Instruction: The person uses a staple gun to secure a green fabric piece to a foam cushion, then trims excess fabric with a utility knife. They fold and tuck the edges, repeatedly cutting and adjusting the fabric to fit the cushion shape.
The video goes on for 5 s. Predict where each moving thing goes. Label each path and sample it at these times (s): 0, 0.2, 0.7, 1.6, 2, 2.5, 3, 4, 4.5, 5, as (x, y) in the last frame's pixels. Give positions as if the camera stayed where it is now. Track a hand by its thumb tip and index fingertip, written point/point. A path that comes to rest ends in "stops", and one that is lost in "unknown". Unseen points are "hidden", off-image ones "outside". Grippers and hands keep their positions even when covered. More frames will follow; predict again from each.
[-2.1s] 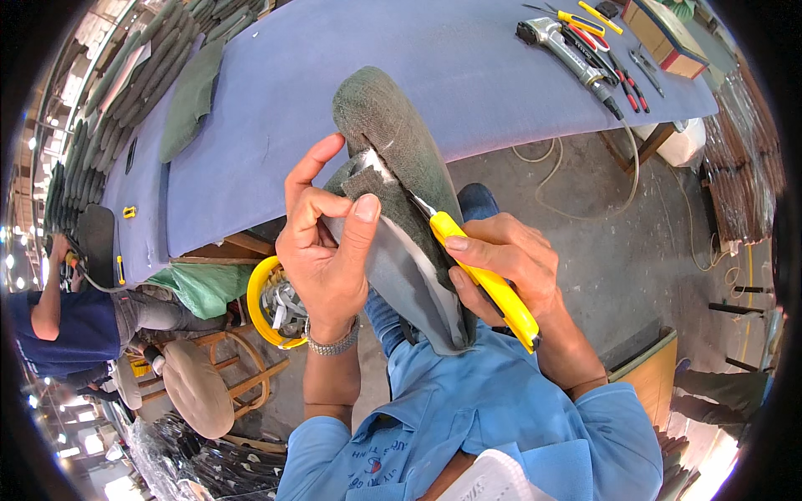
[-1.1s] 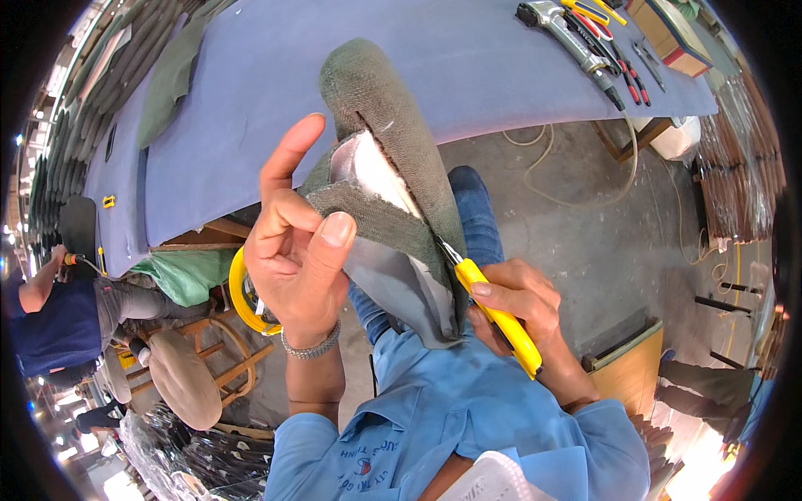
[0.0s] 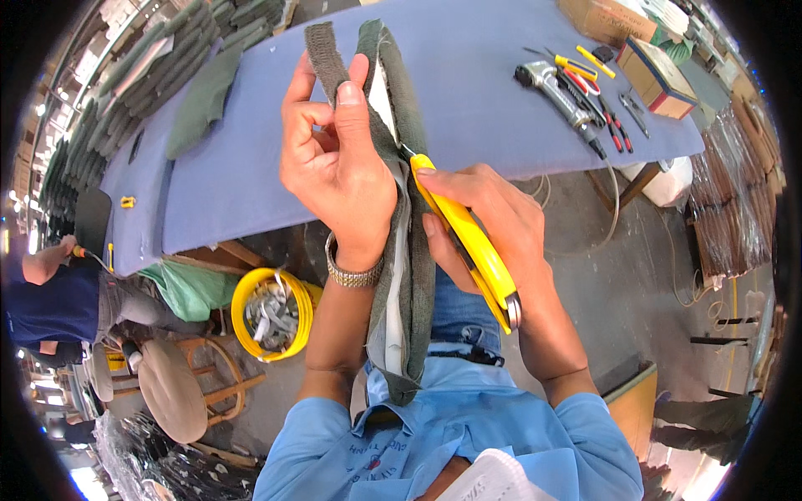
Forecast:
green fabric-covered cushion: (403, 207) (397, 152) (399, 143) (393, 142) (413, 124) (410, 149) (408, 152) (396, 160) (377, 155) (362, 140)
yellow utility knife: (466, 238) (451, 189) (460, 145) (461, 228) (471, 190) (477, 185) (473, 191) (470, 271) (478, 259) (478, 257)
green fabric strip: (341, 85) (327, 46) (347, 48) (329, 70) (383, 50) (418, 54) (404, 57) (381, 98) (373, 190) (378, 163)
left hand: (345, 86)/(344, 125) (335, 41)/(333, 74) (326, 34)/(333, 62) (284, 43)/(304, 55) (392, 75)/(381, 70) (428, 69)/(413, 65) (394, 43)/(398, 57) (357, 41)/(359, 41) (340, 175)/(335, 137) (413, 270)/(421, 209)
right hand: (433, 211)/(429, 177) (422, 165)/(416, 125) (431, 124)/(426, 84) (430, 209)/(435, 165) (443, 168)/(449, 129) (446, 160)/(450, 124) (438, 164)/(447, 128) (434, 243)/(444, 195) (432, 229)/(445, 187) (428, 225)/(436, 184)

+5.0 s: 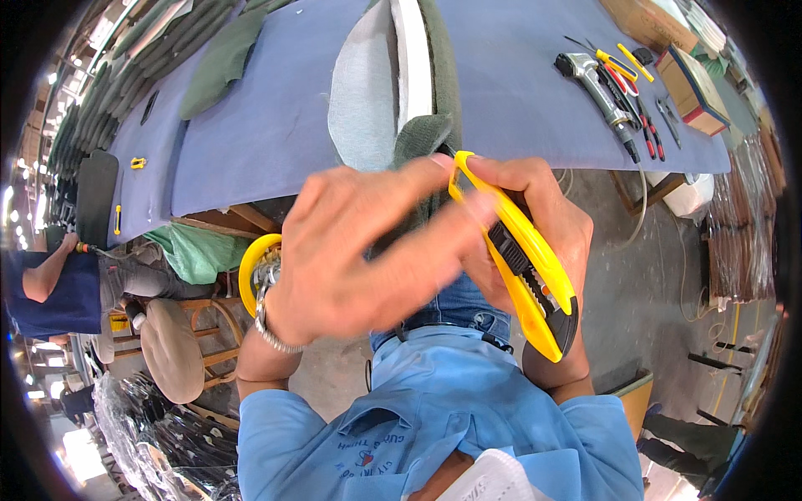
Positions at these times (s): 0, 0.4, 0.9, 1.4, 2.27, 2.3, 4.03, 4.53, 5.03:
green fabric-covered cushion: (401, 113) (408, 115) (431, 138) (445, 157) (429, 173) (428, 170) (376, 160) (375, 166) (363, 163)
yellow utility knife: (516, 254) (507, 256) (520, 271) (514, 296) (490, 362) (490, 358) (537, 54) stops
green fabric strip: (420, 140) (420, 147) (415, 142) (439, 168) (421, 182) (421, 179) hidden hidden (297, 212)
left hand: (446, 261)/(466, 198) (430, 158)/(403, 143) (439, 132)/(412, 145) (434, 107)/(418, 135) (404, 103)/(399, 139) (402, 102)/(398, 138) (301, 180)/(302, 199) (300, 182)/(303, 199) (281, 200)/(289, 207)
right hand: (465, 212)/(481, 171) (464, 217)/(476, 176) (477, 233)/(493, 191) (478, 261)/(500, 216) (456, 328)/(470, 293) (455, 329)/(468, 294) unknown

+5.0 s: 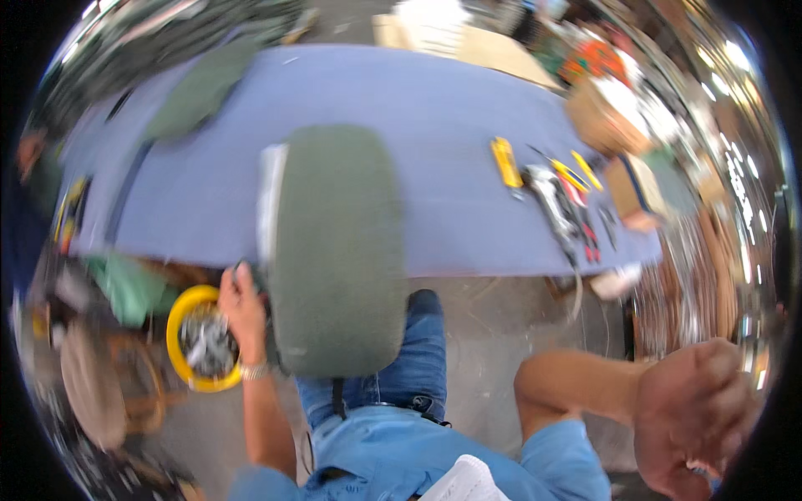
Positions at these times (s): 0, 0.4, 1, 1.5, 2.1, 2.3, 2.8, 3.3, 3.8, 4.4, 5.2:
green fabric-covered cushion: (336, 250) (354, 256) (361, 249) (347, 252) (385, 208) (416, 222) (404, 218) (444, 218) (431, 226) (345, 218) (322, 165)
green fabric strip: (257, 282) (311, 367) (161, 311) hidden hidden hidden hidden hidden hidden hidden hidden
left hand: (244, 265)/(249, 273) (264, 344)/(272, 351) (151, 322)/(153, 327) (271, 292)/(269, 278) (336, 249)/(321, 225) (376, 223)/(360, 182) (363, 193)/(368, 149) (451, 233)/(432, 172) (401, 246)/(394, 200) (256, 241)/(271, 208) (311, 262)/(283, 194)

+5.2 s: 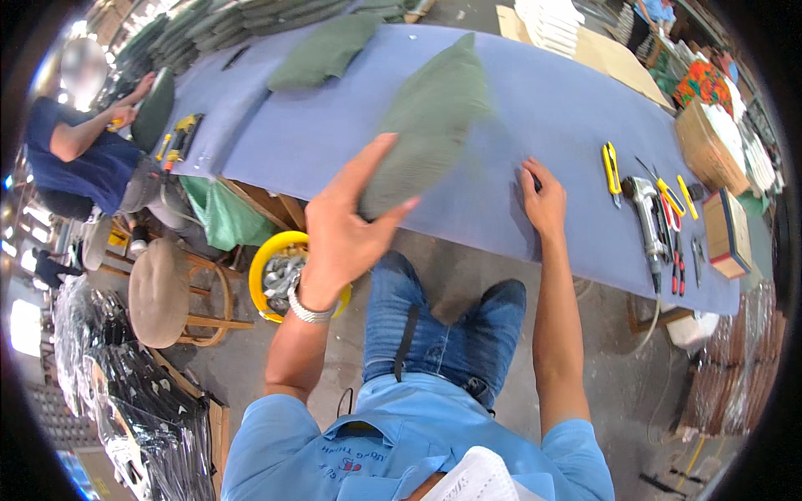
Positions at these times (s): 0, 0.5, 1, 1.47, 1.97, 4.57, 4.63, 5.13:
green fabric-covered cushion: (426, 128) (341, 137) (410, 175) (428, 202) (410, 203) (420, 172) (420, 170) (425, 184)
left hand: (405, 211)/(388, 144) (325, 210)/(290, 187) (376, 277)/(371, 225) (405, 293)/(441, 269) (465, 322)/(486, 262) (306, 190)/(304, 196) (300, 205)/(303, 211) (304, 192)/(316, 224)
right hand: (525, 173)/(527, 164) (526, 176)/(523, 170) (530, 177)/(528, 171) (532, 178)/(531, 172) (527, 183)/(526, 176) (496, 110)/(498, 117) (504, 119)/(502, 122) (522, 178)/(521, 193)

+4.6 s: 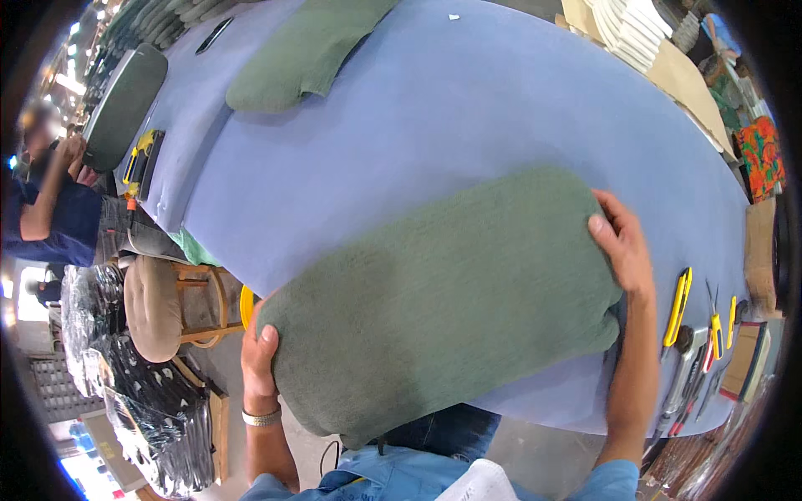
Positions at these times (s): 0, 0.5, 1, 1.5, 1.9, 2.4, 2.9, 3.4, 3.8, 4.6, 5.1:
green fabric-covered cushion: (441, 303) (448, 280) (450, 300) (421, 124) (430, 112) (406, 145) (420, 245) (369, 281) (408, 260) (484, 273) (488, 265)
left hand: (270, 321)/(283, 293) (283, 267)/(305, 282) (280, 201)/(314, 198) (308, 208)/(347, 238) (314, 212)/(351, 237) (255, 223)/(290, 224) (281, 300)/(254, 259) (277, 241)/(245, 204) (263, 223)/(249, 205) (237, 242)/(238, 230) (228, 232)/(234, 221)
right hand: (588, 210)/(580, 194) (579, 285)/(569, 290) (581, 342)/(538, 318) (429, 124)/(492, 86) (305, 178)/(278, 103) (282, 202)/(295, 189) (256, 272)/(290, 256) (270, 207)/(293, 198) (279, 217)/(272, 195) (240, 238)/(247, 205) (232, 229)/(244, 210)

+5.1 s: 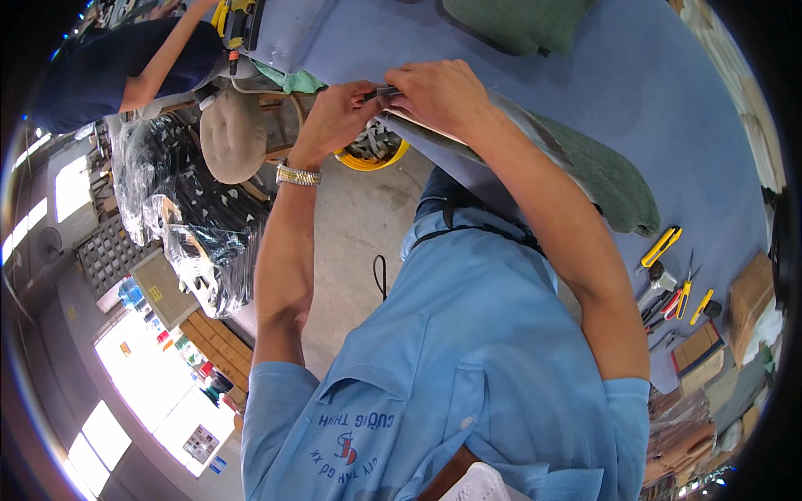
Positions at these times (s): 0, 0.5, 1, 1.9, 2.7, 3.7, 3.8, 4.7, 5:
green fabric-covered cushion: (539, 157) (537, 148) (535, 152) (533, 146) (530, 154) (536, 155) (538, 155) (510, 147) (515, 135)
left hand: (383, 102)/(379, 90) (384, 103)/(383, 90) (393, 112)/(384, 96) (387, 93)/(374, 95) (389, 106)/(378, 98) (386, 115)/(381, 103) (387, 117)/(383, 103) (391, 114)/(392, 92) (391, 94)/(394, 74)
right hand: (391, 103)/(396, 89) (393, 102)/(397, 86) (399, 109)/(398, 93) (392, 99)/(395, 94) (392, 106)/(394, 93) (394, 114)/(396, 102) (395, 115)/(397, 103) (410, 102)/(414, 93) (410, 88)/(405, 80)

